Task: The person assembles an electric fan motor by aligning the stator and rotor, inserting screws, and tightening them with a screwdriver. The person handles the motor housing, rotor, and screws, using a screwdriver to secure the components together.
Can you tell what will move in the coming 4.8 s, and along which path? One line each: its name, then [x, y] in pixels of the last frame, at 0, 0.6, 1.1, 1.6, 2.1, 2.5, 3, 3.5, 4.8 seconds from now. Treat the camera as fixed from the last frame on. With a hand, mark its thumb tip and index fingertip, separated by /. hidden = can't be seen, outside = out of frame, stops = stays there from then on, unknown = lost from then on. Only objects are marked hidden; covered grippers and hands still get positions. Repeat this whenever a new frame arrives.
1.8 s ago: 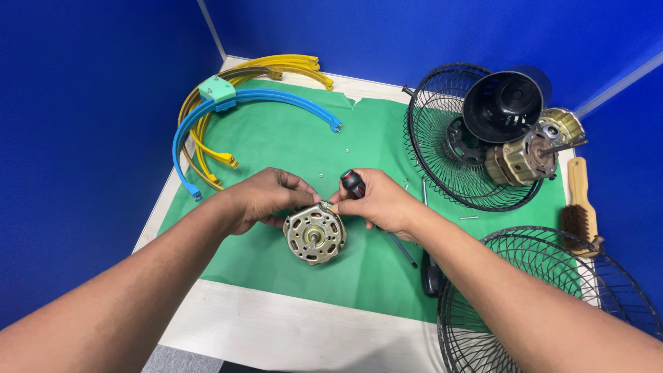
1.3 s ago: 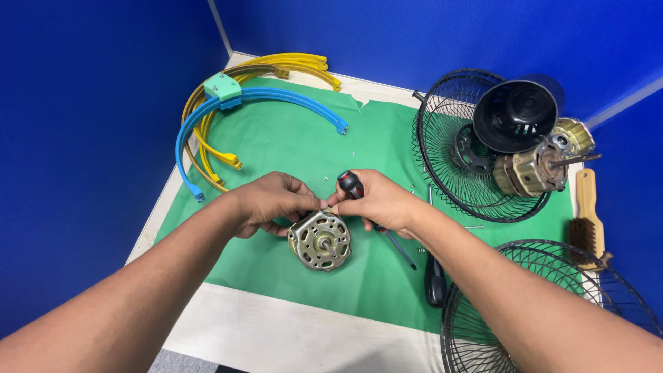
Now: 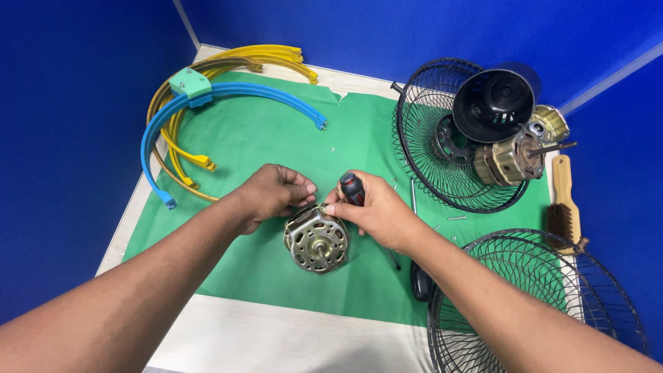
metal fan motor with shaft: [317, 238] [315, 245] [316, 246] [314, 247] [312, 247] [314, 235] [314, 230] [319, 212] [304, 190]
red and black screwdriver: [371, 220] [364, 221] [359, 219] [355, 218] [351, 215] [339, 213] [341, 205] [365, 192] [367, 213]
left hand: [312, 190]/[313, 195] [310, 198]/[312, 195] [305, 206]/[314, 202] [304, 207]/[310, 203] [303, 206]/[315, 191] [301, 197]/[313, 190] [316, 245]/[314, 176] [317, 225]/[311, 165] [305, 198]/[290, 146]
right hand: [326, 209]/[333, 205] [322, 222]/[328, 211] [321, 224]/[327, 213] [319, 225]/[326, 214] [316, 223]/[324, 213] [310, 217]/[317, 199] [310, 212]/[322, 194] [342, 179]/[349, 170] [379, 220]/[402, 212]

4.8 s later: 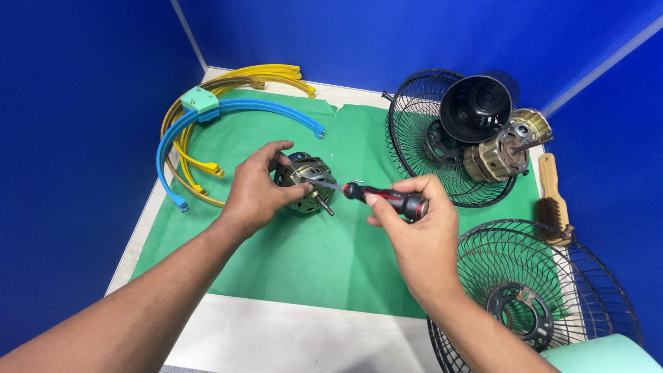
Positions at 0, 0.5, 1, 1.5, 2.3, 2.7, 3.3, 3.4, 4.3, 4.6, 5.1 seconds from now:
red and black screwdriver: [363, 194] [348, 225] [346, 225] [346, 224] [341, 235] [348, 228] [356, 226] stops
left hand: [307, 190]/[291, 144] [308, 192]/[292, 149] [306, 195]/[292, 152] [309, 198]/[296, 157] [306, 202]/[296, 159] [310, 199]/[294, 160] [320, 203]/[305, 151] [319, 206]/[305, 147] [318, 203]/[307, 153] [317, 204]/[307, 156] [319, 201]/[307, 150]
right hand: [373, 199]/[393, 192] [355, 244]/[358, 234] [354, 246]/[358, 234] [357, 243]/[360, 233] [347, 242]/[346, 259] [356, 235]/[360, 247] [363, 239]/[379, 247] [356, 246]/[375, 246] [346, 253]/[365, 249] [369, 240]/[368, 252] [348, 247]/[363, 242]

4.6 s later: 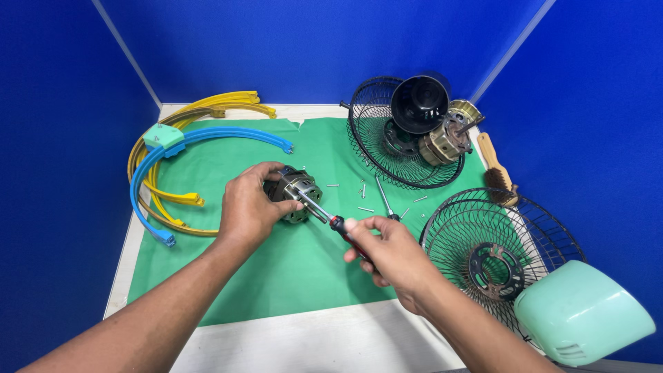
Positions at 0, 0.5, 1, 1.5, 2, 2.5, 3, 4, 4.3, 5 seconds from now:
right hand: [353, 230]/[354, 242] [335, 240]/[348, 233] [346, 225]/[341, 247] [342, 229]/[351, 240] [342, 230]/[351, 241] [339, 249]/[351, 242] [344, 241]/[354, 242] [356, 231]/[355, 249] [351, 237]/[349, 257] [361, 227]/[360, 250]

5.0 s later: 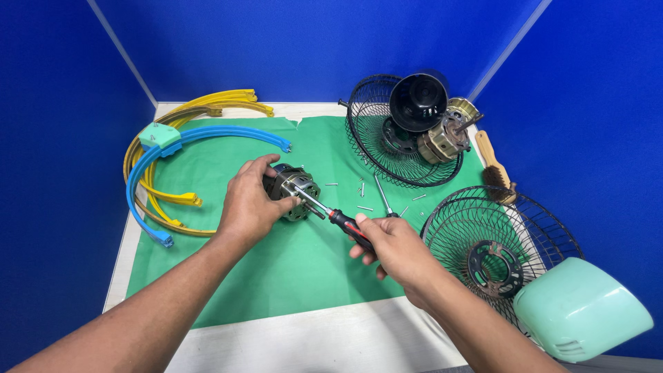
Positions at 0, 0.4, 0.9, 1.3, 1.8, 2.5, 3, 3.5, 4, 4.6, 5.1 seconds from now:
right hand: [360, 222]/[359, 246] [348, 236]/[350, 252] [356, 230]/[355, 233] [346, 231]/[354, 232] [351, 234]/[359, 237] [341, 236]/[355, 229] [347, 237]/[361, 236] [351, 227]/[354, 238] [350, 225]/[354, 238] [349, 230]/[358, 235] [355, 222]/[351, 239]

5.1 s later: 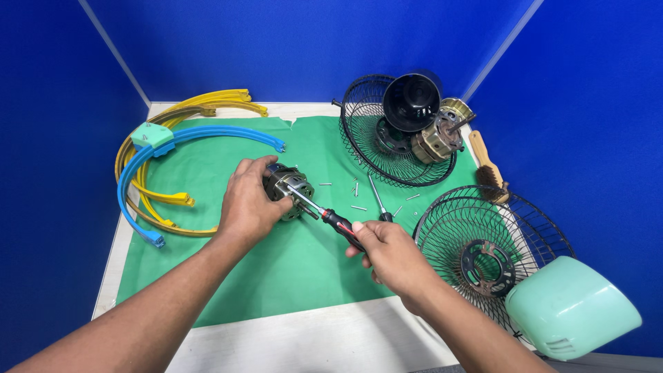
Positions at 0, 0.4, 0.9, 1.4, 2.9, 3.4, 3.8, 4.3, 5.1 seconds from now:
left hand: [288, 202]/[272, 159] [287, 199]/[267, 151] [289, 201]/[269, 150] [288, 200]/[266, 151] [286, 198]/[258, 147] [286, 202]/[255, 146] [286, 200]/[256, 149] [285, 201]/[258, 148] [286, 199]/[262, 152]
right hand: [352, 227]/[348, 244] [351, 223]/[347, 245] [344, 233]/[353, 233] [342, 240]/[354, 238] [341, 226]/[357, 229] [334, 236]/[351, 230] [331, 216]/[338, 238] [330, 222]/[344, 235] [329, 227]/[334, 230]

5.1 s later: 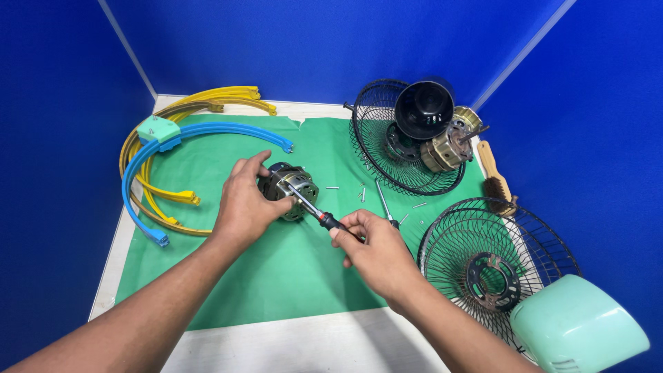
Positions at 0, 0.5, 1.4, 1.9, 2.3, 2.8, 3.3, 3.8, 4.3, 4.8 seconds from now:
red and black screwdriver: [327, 221] [325, 222] [323, 217] [322, 218] [319, 216] [319, 215] [320, 217] [318, 218] [355, 216] [341, 195]
left hand: [290, 201]/[267, 152] [296, 202]/[267, 176] [295, 201]/[268, 174] [294, 204]/[274, 173] [294, 202]/[270, 173] [293, 200]/[268, 172] [293, 203]/[270, 174] [294, 203]/[269, 175] [289, 202]/[256, 160] [291, 210]/[261, 172]
right hand: [333, 232]/[337, 236] [328, 242]/[336, 236] [329, 235]/[342, 225] [324, 227]/[333, 239] [319, 232]/[334, 230] [328, 223]/[329, 231] [323, 232]/[337, 232] [319, 223]/[324, 239] [341, 228]/[346, 237] [322, 202]/[322, 202]

